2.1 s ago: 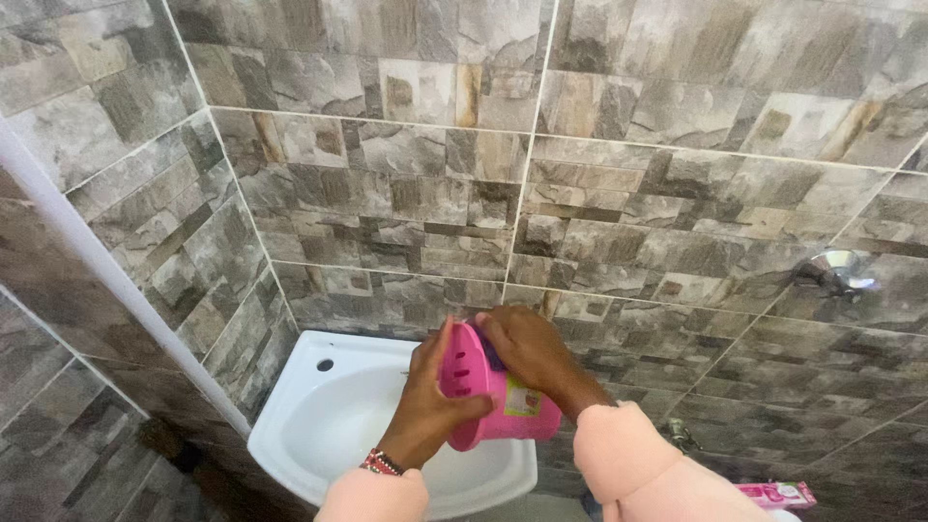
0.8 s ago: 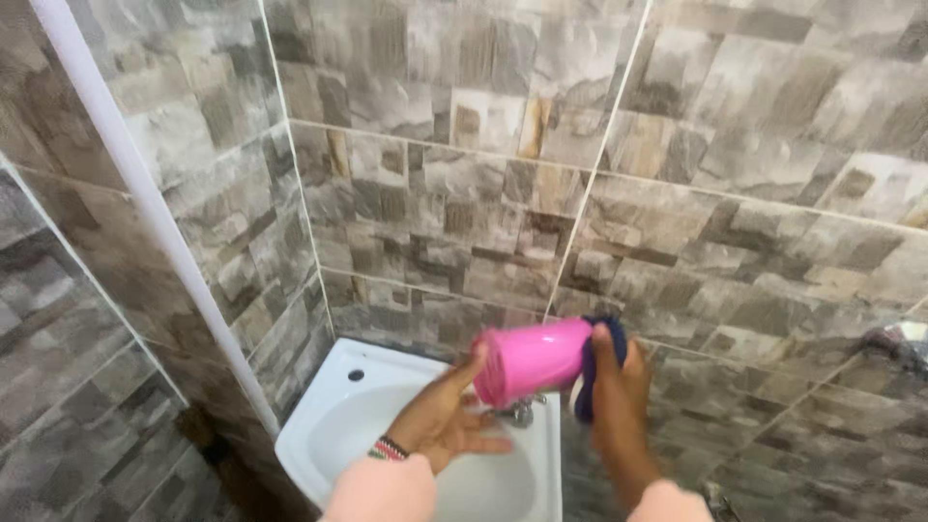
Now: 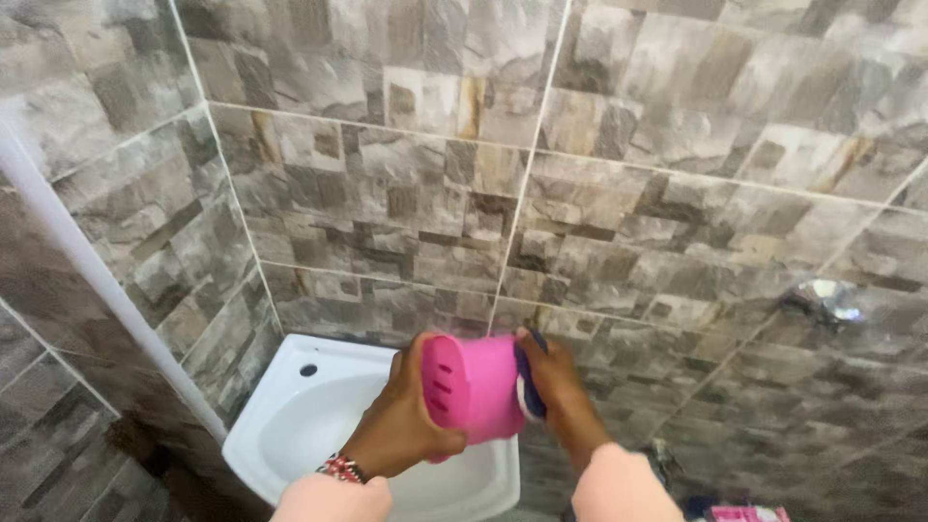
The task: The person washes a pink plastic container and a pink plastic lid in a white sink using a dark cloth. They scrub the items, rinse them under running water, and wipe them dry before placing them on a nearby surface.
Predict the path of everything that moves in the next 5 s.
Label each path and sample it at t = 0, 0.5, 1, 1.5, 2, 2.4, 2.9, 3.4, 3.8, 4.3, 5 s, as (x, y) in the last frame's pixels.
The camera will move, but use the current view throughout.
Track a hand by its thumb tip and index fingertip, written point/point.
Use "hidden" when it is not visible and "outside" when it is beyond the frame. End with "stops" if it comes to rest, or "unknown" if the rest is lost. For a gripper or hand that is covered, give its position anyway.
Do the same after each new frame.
pink plastic container with slotted base: (476, 389) (456, 374) (489, 414) (467, 387) (477, 365) (455, 362) (421, 365) (417, 353) (416, 345) (433, 363) (437, 372)
navy cloth with white trim: (529, 374) (499, 333) (473, 360) (480, 336) (535, 383) (524, 365) (454, 331) (487, 329) (480, 349) (465, 376) (501, 331)
left hand: (456, 439)/(431, 335) (458, 364)/(422, 348) (478, 395)/(456, 364) (464, 404)/(433, 324) (472, 418)/(402, 296) (468, 406)/(426, 306) (470, 396)/(443, 321) (452, 383)/(434, 303) (450, 376)/(418, 297) (465, 409)/(448, 320) (467, 405)/(433, 328)
right hand: (522, 330)/(512, 347) (498, 364)/(485, 329) (487, 347)/(466, 339) (491, 330)/(483, 320) (530, 344)/(512, 347) (528, 346)/(523, 337) (475, 366)/(450, 330) (503, 357)/(473, 331) (503, 376)/(467, 365) (482, 389)/(441, 376) (507, 337)/(495, 299)

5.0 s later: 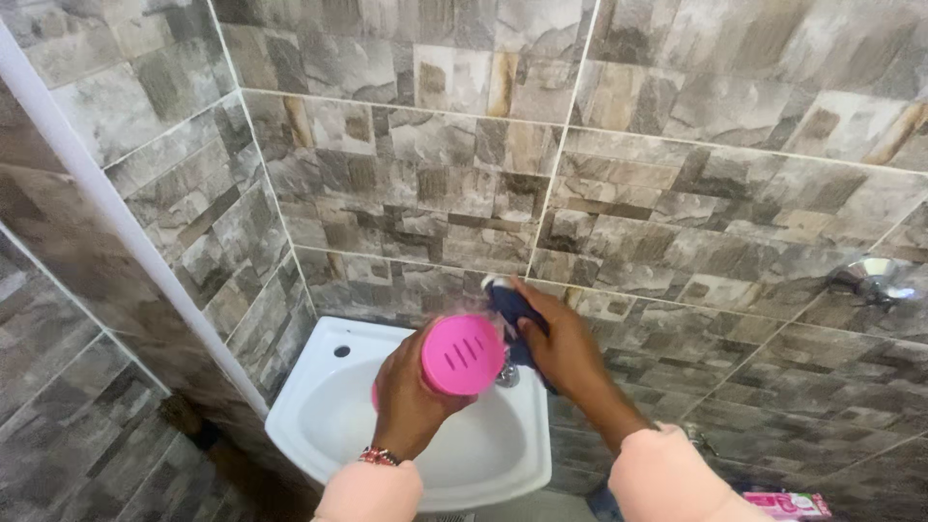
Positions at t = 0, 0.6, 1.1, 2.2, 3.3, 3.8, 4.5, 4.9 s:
pink plastic container with slotted base: (452, 361) (441, 361) (495, 413) (507, 354) (484, 331) (497, 370) (509, 359) (512, 331)
navy cloth with white trim: (516, 319) (511, 333) (524, 331) (445, 325) (425, 320) (451, 343) (483, 343) (464, 286)
left hand: (482, 393)/(448, 317) (467, 381)/(429, 325) (464, 374)/(484, 324) (424, 300)/(473, 307) (469, 337)/(466, 317) (484, 344)/(430, 315) (519, 347)/(493, 308) (483, 303)/(485, 289)
right hand: (522, 325)/(510, 287) (515, 337)/(507, 296) (552, 325)/(519, 345) (538, 327)/(518, 326) (527, 321)/(540, 301) (494, 364)/(514, 340) (529, 336)/(508, 336) (560, 319)/(528, 319)

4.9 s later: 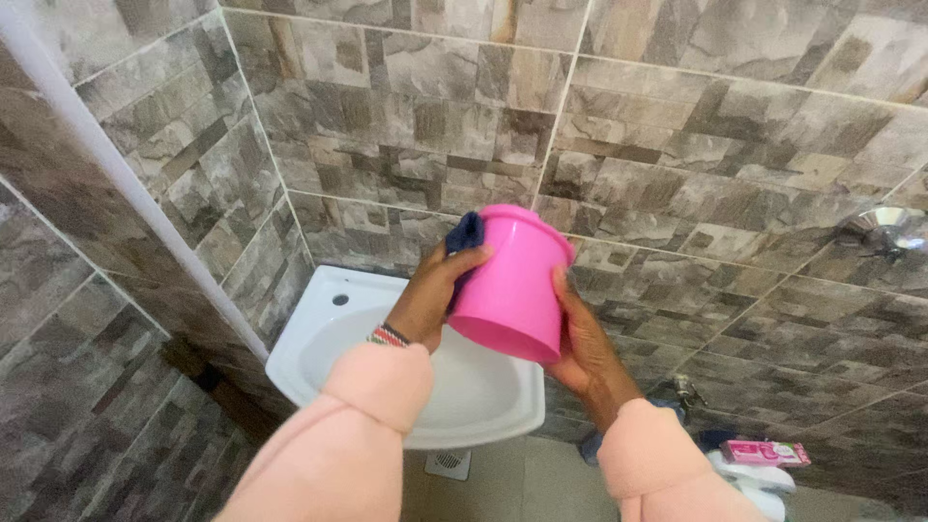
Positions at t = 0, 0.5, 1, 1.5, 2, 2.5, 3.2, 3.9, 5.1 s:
pink plastic container with slotted base: (512, 284) (500, 325) (486, 326) (474, 341) (463, 310) (477, 317) (471, 339) (466, 267) (475, 285)
navy cloth with white trim: (464, 236) (448, 263) (462, 273) (454, 263) (400, 243) (421, 266) (483, 283) (526, 337) (501, 373)
left hand: (483, 254)/(486, 241) (477, 270)/(435, 242) (480, 277)/(465, 260) (440, 253)/(455, 253) (417, 245)/(400, 244) (460, 279)/(462, 253) (386, 259)/(445, 267) (430, 272)/(443, 260) (431, 222)/(462, 232)
right hand: (561, 272)/(529, 273) (500, 309)/(512, 286) (478, 325)/(501, 269) (474, 333)/(500, 287) (494, 324)/(509, 272) (522, 327)/(495, 274) (523, 311)/(517, 300) (556, 278)/(519, 292) (478, 335)/(469, 322)

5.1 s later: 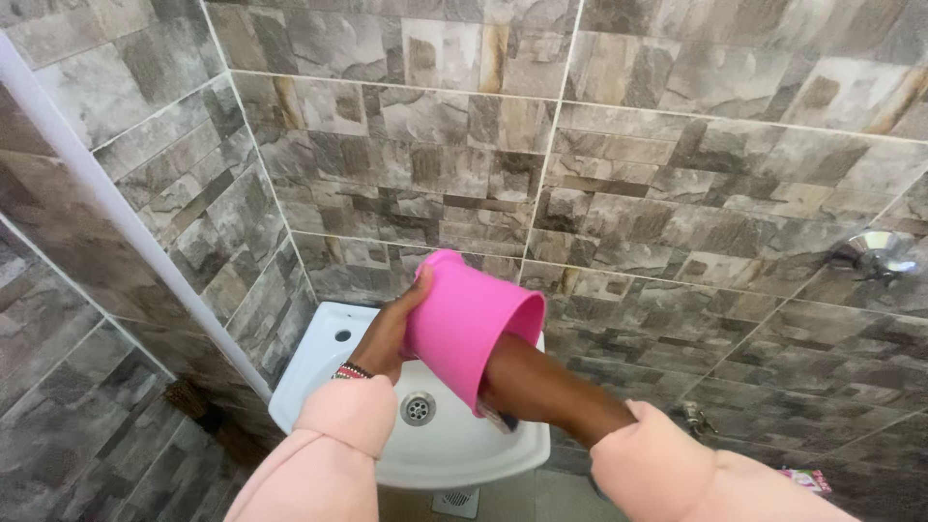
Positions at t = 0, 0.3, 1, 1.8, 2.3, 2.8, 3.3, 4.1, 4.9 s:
pink plastic container with slotted base: (470, 329) (460, 339) (466, 340) (462, 361) (533, 345) (502, 341) (487, 356) (518, 342) (428, 359)
navy cloth with white trim: (499, 416) (468, 412) (513, 386) (505, 322) (577, 318) (561, 339) (534, 351) (578, 340) (565, 319)
left hand: (424, 270)/(455, 277) (417, 283)/(449, 290) (442, 344)/(434, 293) (418, 306)/(465, 326) (495, 427)/(544, 307) (506, 370)/(464, 285) (451, 321)/(464, 330) (509, 399)/(475, 270) (379, 334)/(421, 332)
right hand: (474, 379)/(465, 365) (476, 437)/(463, 392) (505, 375)/(488, 358) (475, 312)/(480, 333) (549, 272)/(526, 299) (542, 285)/(526, 306) (537, 301)/(523, 329) (551, 287)/(530, 303) (632, 276)/(572, 283)

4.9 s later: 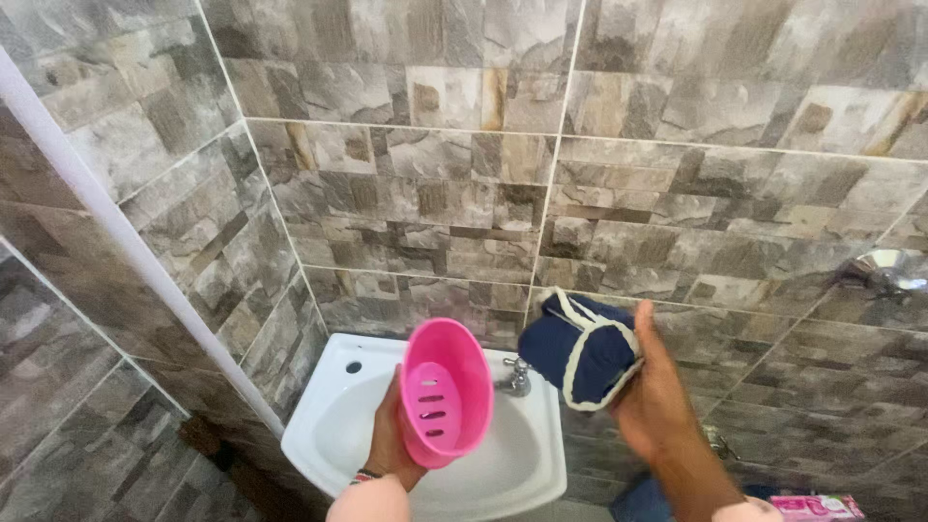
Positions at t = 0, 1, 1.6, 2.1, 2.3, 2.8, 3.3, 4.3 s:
pink plastic container with slotted base: (444, 391) (501, 429) (439, 414) (454, 415) (447, 387) (482, 421) (501, 409) (505, 344)
navy cloth with white trim: (580, 349) hidden (607, 337) (571, 348) (467, 411) (515, 475) (516, 435) (518, 357)
left hand: (395, 367)/(437, 364) (466, 364)/(483, 376) (394, 379)/(435, 372) (394, 368)/(437, 368) (400, 364)/(437, 356) (452, 359)/(473, 345) (467, 340)/(495, 351) (492, 337)/(454, 312)
right hand: (645, 306)/(586, 313) (484, 452)/(471, 426) (641, 326)/(592, 323) (585, 343)/(568, 326) (491, 423)/(474, 391) (472, 425)/(459, 405) (486, 450)/(478, 426) (533, 386)/(535, 345)

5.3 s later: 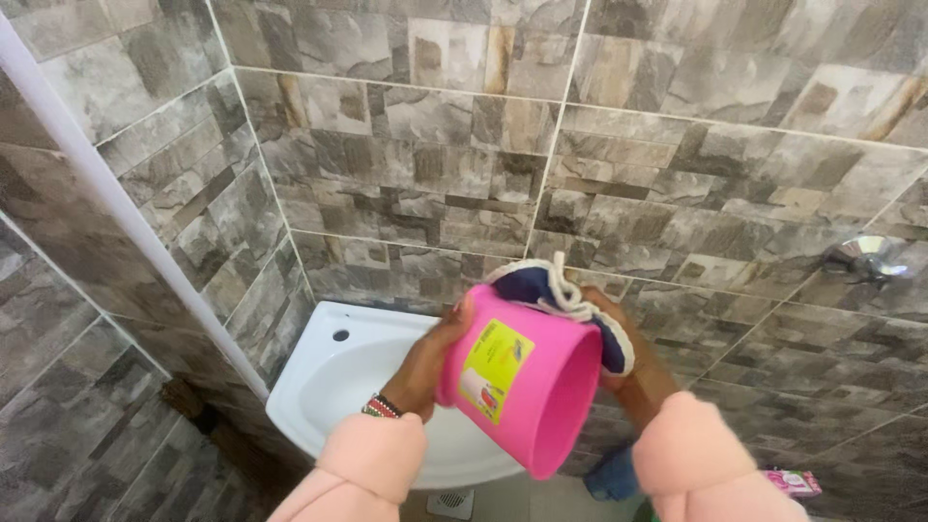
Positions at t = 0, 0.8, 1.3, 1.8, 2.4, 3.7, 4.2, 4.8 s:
pink plastic container with slotted base: (519, 377) (487, 307) (482, 340) (459, 354) (445, 350) (431, 333) (444, 350) (434, 351)
navy cloth with white trim: (563, 303) (537, 347) (551, 339) (503, 305) (495, 328) (479, 371) (533, 346) (493, 347)
left hand: (464, 301)/(493, 295) (428, 309)/(458, 300) (470, 375)/(463, 327) (440, 333)/(471, 340) (430, 328)/(463, 335) (409, 317)/(440, 317) (413, 331)/(453, 331) (437, 339)/(453, 344)
right hand: (577, 287)/(548, 286) (566, 288)/(526, 287) (553, 291)/(512, 306) (499, 304)/(499, 295) (495, 324)/(495, 297) (488, 385)/(465, 371) (540, 326)/(542, 293) (485, 390)/(508, 354)

